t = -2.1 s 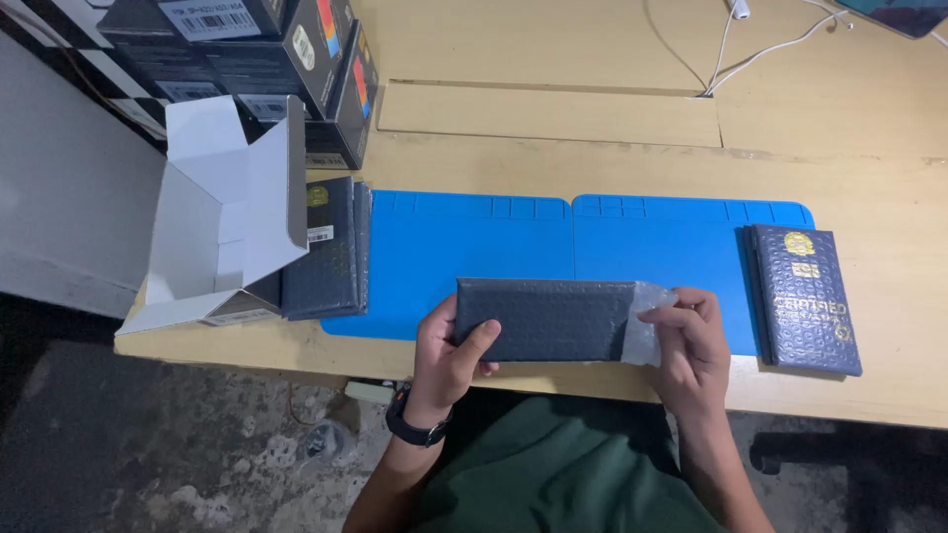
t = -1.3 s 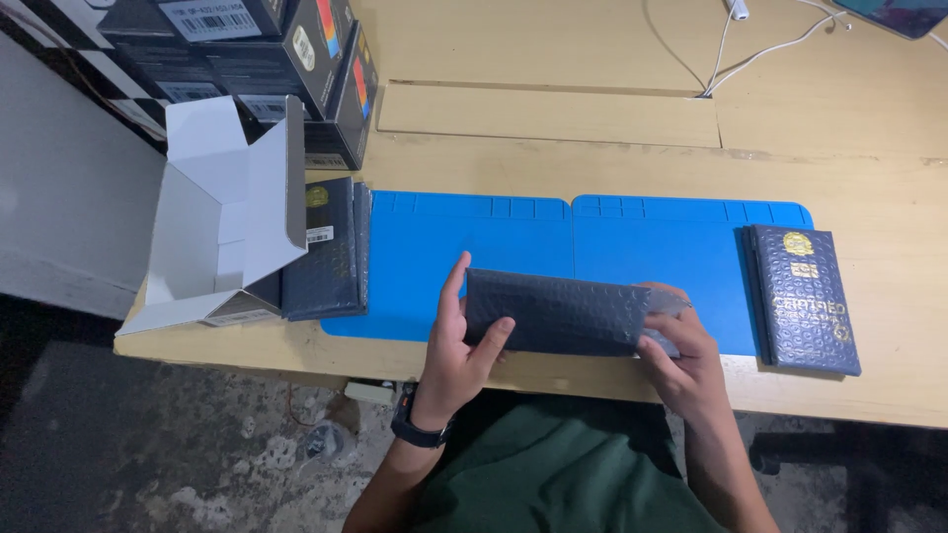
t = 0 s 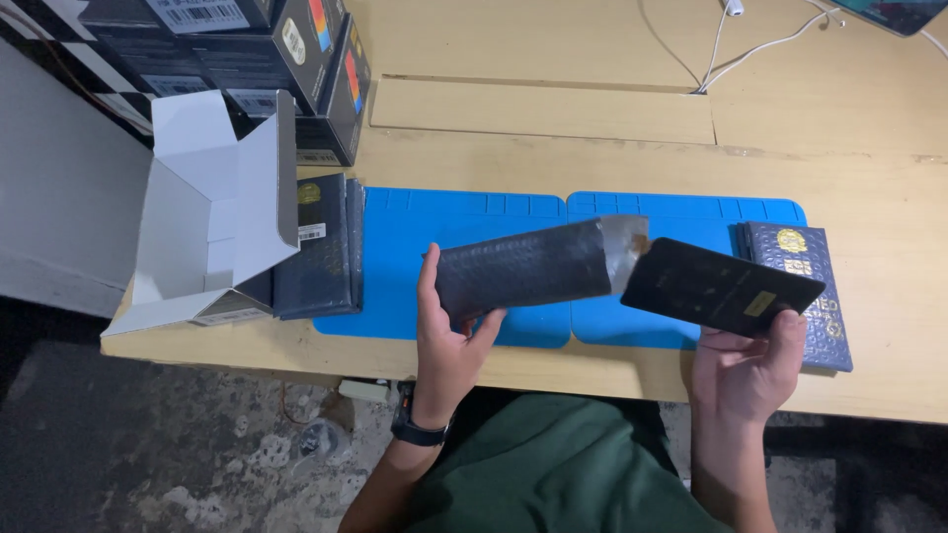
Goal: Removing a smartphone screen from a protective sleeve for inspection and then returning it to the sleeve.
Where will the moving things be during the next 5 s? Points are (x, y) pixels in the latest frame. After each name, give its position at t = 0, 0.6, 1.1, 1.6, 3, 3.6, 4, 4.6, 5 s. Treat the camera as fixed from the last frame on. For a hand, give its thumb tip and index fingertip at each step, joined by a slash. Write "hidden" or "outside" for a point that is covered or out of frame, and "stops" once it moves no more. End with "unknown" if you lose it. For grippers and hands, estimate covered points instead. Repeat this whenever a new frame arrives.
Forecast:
dark gray bubble sleeve: (536, 265) (531, 280) (501, 271) stops
smartphone screen with orange flex cable: (720, 287) (777, 295) (672, 315) (597, 287) (580, 272) (577, 289) (577, 291) (589, 296) (585, 295)
clear protective film with yellow label: (720, 287) (694, 302) (672, 315) (597, 287) (606, 356) (576, 359) (576, 361) (588, 360) (588, 352)
left hand: (501, 309)/(436, 248) (513, 317)/(474, 252) (544, 352)/(551, 318) (539, 340)/(537, 346) (534, 347)/(530, 317) (488, 315)/(484, 275) (490, 315)/(486, 273) (499, 314)/(494, 274) (497, 316)/(498, 277)
right hand: (789, 314)/(775, 289) (811, 321)/(798, 280) (745, 309)/(731, 303) (693, 267)/(686, 256) (715, 345)/(705, 343) (671, 360)/(663, 363) (670, 360)/(661, 361) (679, 369)/(672, 367) (680, 360)/(675, 360)

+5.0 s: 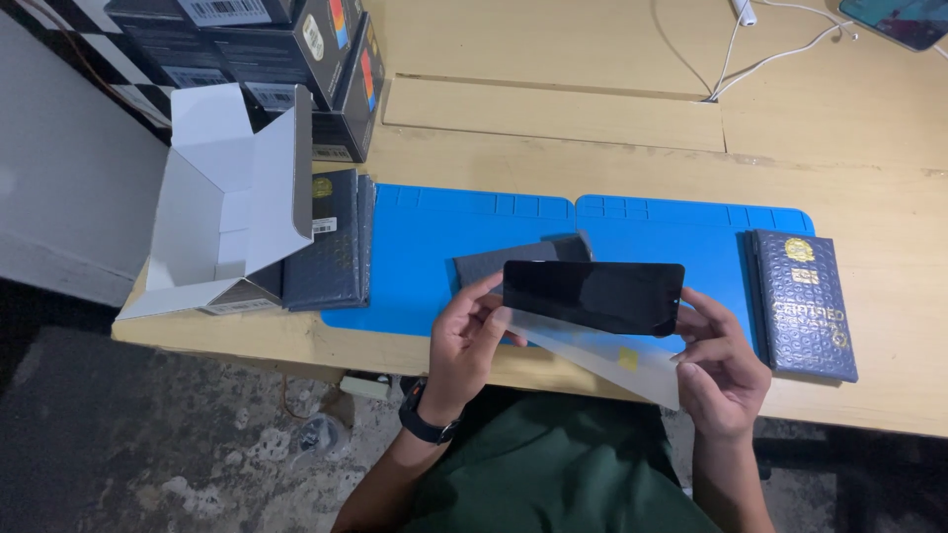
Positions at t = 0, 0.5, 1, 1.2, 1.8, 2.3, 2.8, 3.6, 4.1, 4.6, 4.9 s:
smartphone screen with orange flex cable: (592, 296) (589, 295) (598, 298) (600, 301) (593, 317) (578, 276) (574, 306) (583, 339) (590, 325) (582, 325) (576, 328)
clear protective film with yellow label: (594, 352) (596, 343) (599, 320) (600, 318) (546, 357) (543, 326) (577, 303) (583, 339) (592, 323) (585, 319) (579, 322)
left hand: (504, 314)/(506, 276) (504, 317)/(503, 278) (509, 315)/(507, 277) (512, 317)/(511, 281) (506, 334)/(516, 280) (507, 320)/(508, 268) (499, 333)/(512, 281) (503, 307)/(529, 297) (505, 312)/(522, 292) (502, 312)/(517, 298) (498, 312)/(512, 302)
right hand: (685, 364)/(680, 363) (686, 355)/(681, 359) (692, 353)/(691, 356) (695, 349)/(696, 350) (686, 342)/(684, 338) (566, 395)/(557, 392) (664, 351)/(675, 295) (686, 369)/(675, 373) (689, 340)/(679, 340) (682, 317)/(670, 322) (675, 319)/(666, 324)

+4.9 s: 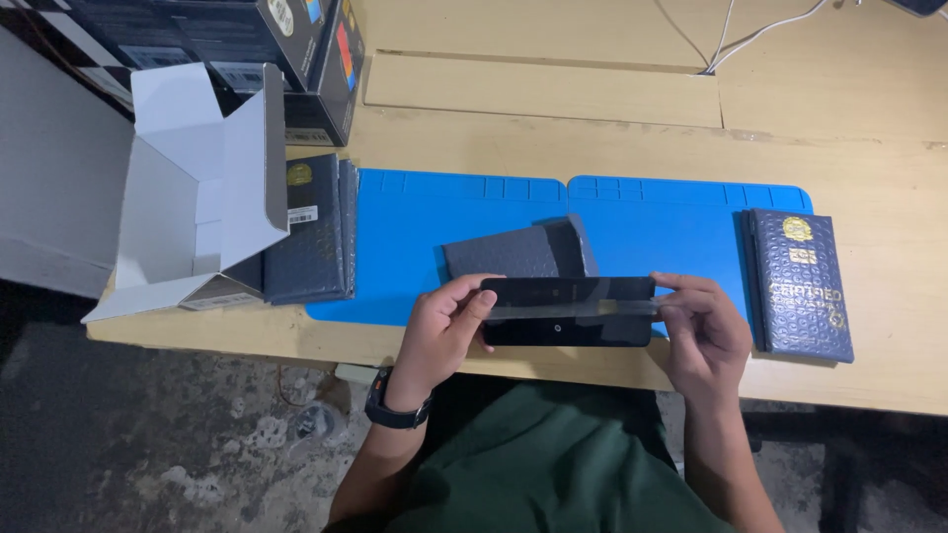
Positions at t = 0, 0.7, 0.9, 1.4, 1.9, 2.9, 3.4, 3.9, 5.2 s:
smartphone screen with orange flex cable: (567, 311) (562, 309) (560, 308) (564, 307) (561, 308) (568, 248) (577, 251) (573, 241) (551, 318)
clear protective film with yellow label: (570, 305) (564, 300) (562, 299) (566, 296) (575, 300) (571, 242) (580, 247) (574, 240) (551, 318)
left hand: (486, 297)/(501, 285) (477, 295)/(494, 289) (476, 295)/(492, 284) (486, 298)/(499, 289) (488, 298)/(503, 292) (522, 308)/(511, 278) (514, 307)/(510, 289) (522, 305)/(513, 283) (536, 325)/(532, 297)
right hand: (669, 300)/(659, 305) (668, 301)/(656, 306) (667, 299)/(656, 304) (670, 290)/(658, 295) (679, 300)/(672, 309) (548, 383)/(526, 305) (575, 335)/(584, 258) (616, 303)/(656, 233) (574, 346)/(568, 361)

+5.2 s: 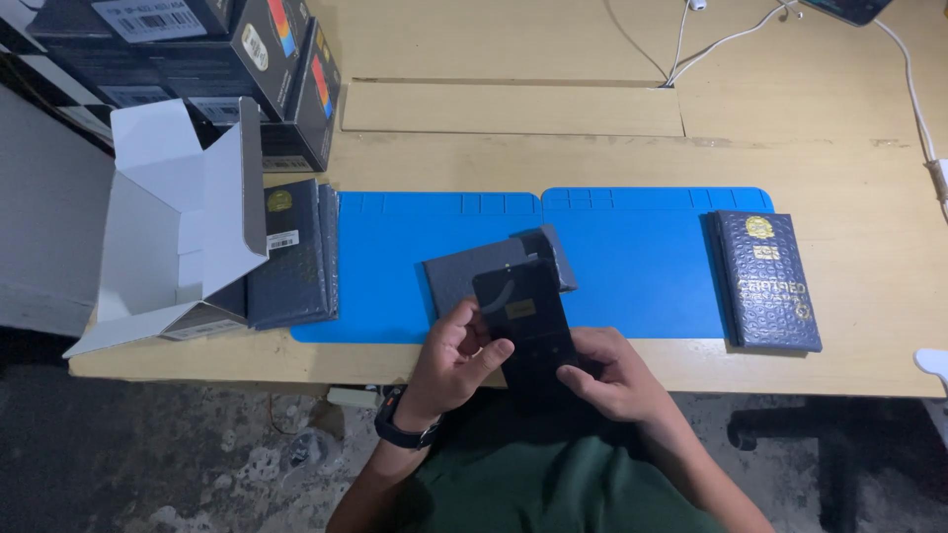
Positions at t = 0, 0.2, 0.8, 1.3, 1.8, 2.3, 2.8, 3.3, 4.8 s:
smartphone screen with orange flex cable: (530, 335) (528, 336) (517, 348) (523, 342) (544, 316) (556, 314) (569, 329) (568, 325) (545, 292)
clear protective film with yellow label: (530, 335) (528, 336) (517, 348) (523, 342) (544, 316) (556, 314) (569, 329) (568, 325) hidden
left hand: (516, 342)/(512, 315) (511, 335)/(510, 311) (477, 320)/(480, 338) (482, 328)/(498, 335) (514, 351)/(516, 321) (534, 366)/(532, 351) (539, 375)/(531, 364) (539, 378)/(541, 354) (545, 367)/(541, 291)
right hand: (554, 361)/(549, 376) (551, 362)/(546, 377) (543, 370)/(558, 387) (556, 359)/(559, 378) (560, 345)/(544, 345) (572, 341)/(553, 318) (602, 310)/(581, 311) (615, 304)/(583, 301) (565, 375)/(551, 292)

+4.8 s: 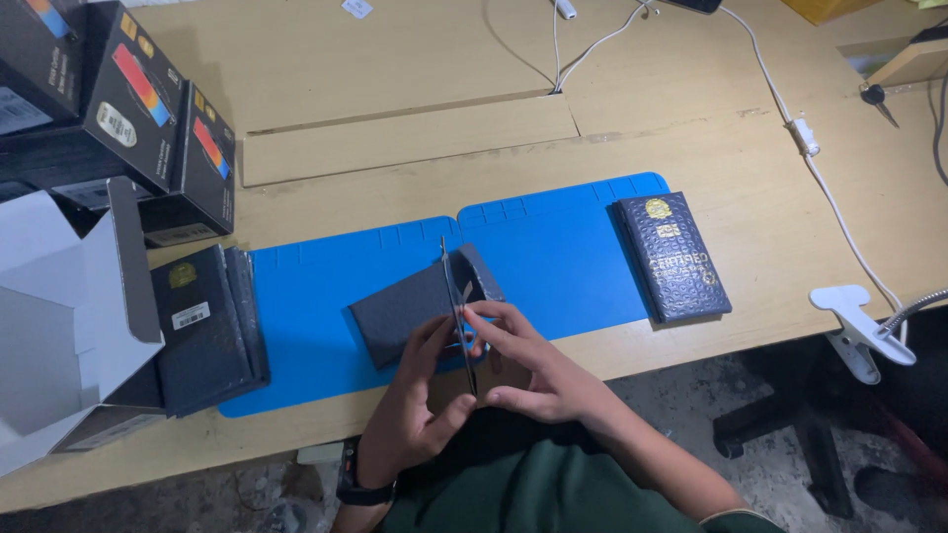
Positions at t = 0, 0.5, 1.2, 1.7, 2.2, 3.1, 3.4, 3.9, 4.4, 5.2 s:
smartphone screen with orange flex cable: (459, 317) (421, 309) (396, 307) (397, 307) (381, 308) (389, 302) (415, 310) (426, 312) (425, 311) (395, 307)
left hand: (473, 392)/(459, 315) (422, 375)/(430, 323) (397, 371)/(390, 311) (404, 378)/(387, 309) (420, 402)/(368, 309) (419, 378)/(396, 311) (457, 402)/(409, 317) (456, 392)/(430, 328) (446, 383)/(432, 330) (445, 373)/(392, 308)
right hand: (492, 395)/(465, 315) (479, 398)/(448, 338) (476, 387)/(445, 344) (475, 389)/(445, 348) (472, 416)/(429, 391) (500, 421)/(484, 387) (491, 402)/(478, 376) (494, 402)/(480, 378) (503, 387)/(486, 334) (435, 404)/(441, 296)

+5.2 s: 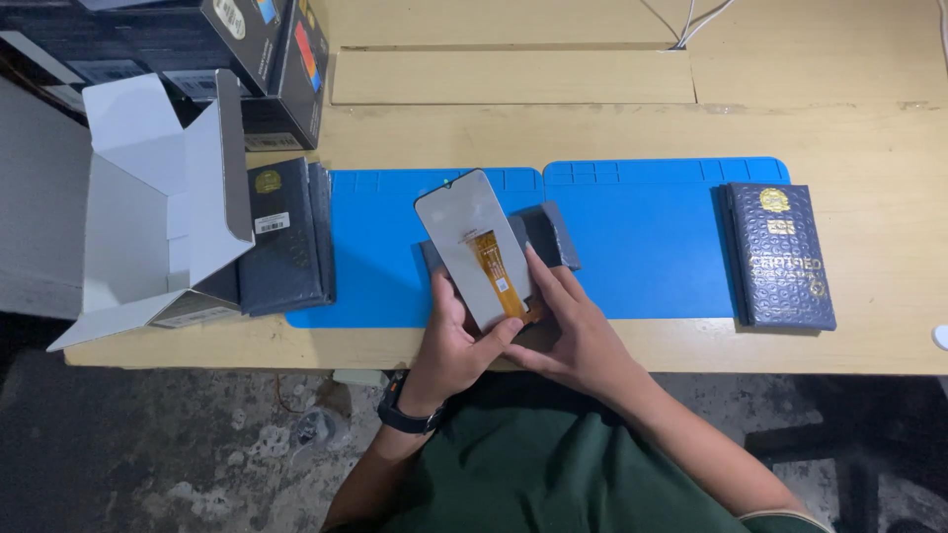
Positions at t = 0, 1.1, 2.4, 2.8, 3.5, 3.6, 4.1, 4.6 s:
smartphone screen with orange flex cable: (477, 250) (487, 258) (550, 329) (557, 331) (538, 282) (538, 283) (562, 289) (575, 280)
left hand: (515, 326)/(473, 251) (516, 335)/(492, 282) (504, 376)/(546, 298) (494, 380)/(545, 302) (524, 347)/(527, 275) (526, 344)/(532, 282) (561, 390)/(552, 276) (565, 367)/(590, 320)
right hand: (499, 354)/(526, 248) (555, 344)/(530, 332) (625, 322)/(630, 305) (634, 327)/(619, 291) (557, 312)/(596, 224) (551, 317)/(596, 225) (571, 302)/(594, 230) (581, 297)/(581, 245)

